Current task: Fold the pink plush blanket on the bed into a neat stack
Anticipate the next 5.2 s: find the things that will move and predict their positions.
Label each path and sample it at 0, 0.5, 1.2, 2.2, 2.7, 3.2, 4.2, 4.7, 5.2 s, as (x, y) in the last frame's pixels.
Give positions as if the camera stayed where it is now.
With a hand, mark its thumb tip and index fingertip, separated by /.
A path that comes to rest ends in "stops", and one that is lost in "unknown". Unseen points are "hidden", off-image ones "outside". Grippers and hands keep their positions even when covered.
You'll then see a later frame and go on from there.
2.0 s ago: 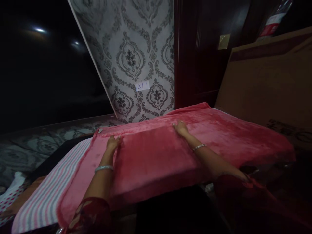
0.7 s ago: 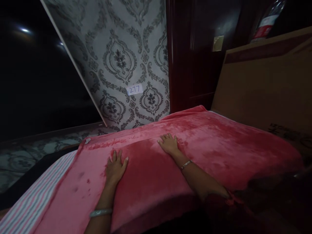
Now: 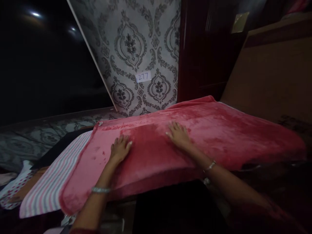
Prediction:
small folded pink plush blanket: (151, 155) (151, 155) (151, 155) (152, 153) (152, 146) (154, 134) (155, 142) (154, 142) (157, 144)
left hand: (131, 143)/(127, 137) (136, 153)/(133, 145) (138, 135)/(136, 129) (122, 133)/(119, 137) unknown
right hand: (166, 133)/(167, 125) (173, 145)/(173, 137) (159, 130)/(159, 124) (170, 124)/(177, 122) (169, 116)/(172, 118) (195, 137)/(191, 131) (204, 150)/(199, 146) (197, 153)/(197, 151) (195, 149)/(193, 141)

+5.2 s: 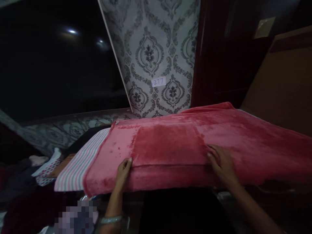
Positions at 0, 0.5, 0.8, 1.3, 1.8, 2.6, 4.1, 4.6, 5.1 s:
left hand: (133, 158)/(132, 165) (133, 143)/(132, 141) (150, 130)/(148, 125) (150, 132)/(146, 129) (160, 136)/(157, 129) (165, 145)/(162, 137) (173, 161)/(169, 149) (167, 155)/(167, 146) (162, 143)/(158, 136)
right hand: (208, 153)/(207, 145) (188, 142)/(186, 137) (175, 128)/(175, 124) (176, 130)/(177, 126) (171, 138)/(169, 131) (170, 145)/(169, 138) (162, 137)/(160, 131) (168, 142)/(166, 134) (172, 152)/(172, 144)

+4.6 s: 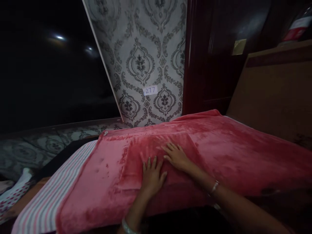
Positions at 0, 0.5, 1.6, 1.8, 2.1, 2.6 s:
left hand: (164, 171)/(162, 159) (157, 157)/(153, 148) (131, 159)/(130, 156) (134, 157)/(132, 153) (131, 156)/(129, 148) (130, 159)/(125, 149)
right hand: (164, 155)/(161, 146) (169, 167)/(168, 157) unknown

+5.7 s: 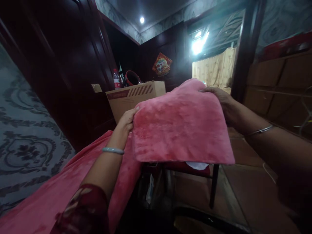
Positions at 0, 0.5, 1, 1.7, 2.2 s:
small folded pink plush blanket: (181, 127) (191, 131) (190, 132) (189, 135) (177, 136)
left hand: (141, 107)/(141, 110) (164, 117)/(163, 118) (162, 117)/(158, 114) (166, 133)/(165, 124) (103, 210)/(104, 194)

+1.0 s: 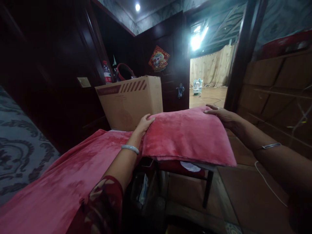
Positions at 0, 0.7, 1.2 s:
small folded pink plush blanket: (186, 136) (185, 141) (171, 143)
left hand: (156, 118)/(152, 114) (159, 137)/(159, 127) (83, 228)/(86, 207)
right hand: (202, 112)/(203, 106) (189, 132)/(183, 122) (158, 183)/(147, 175)

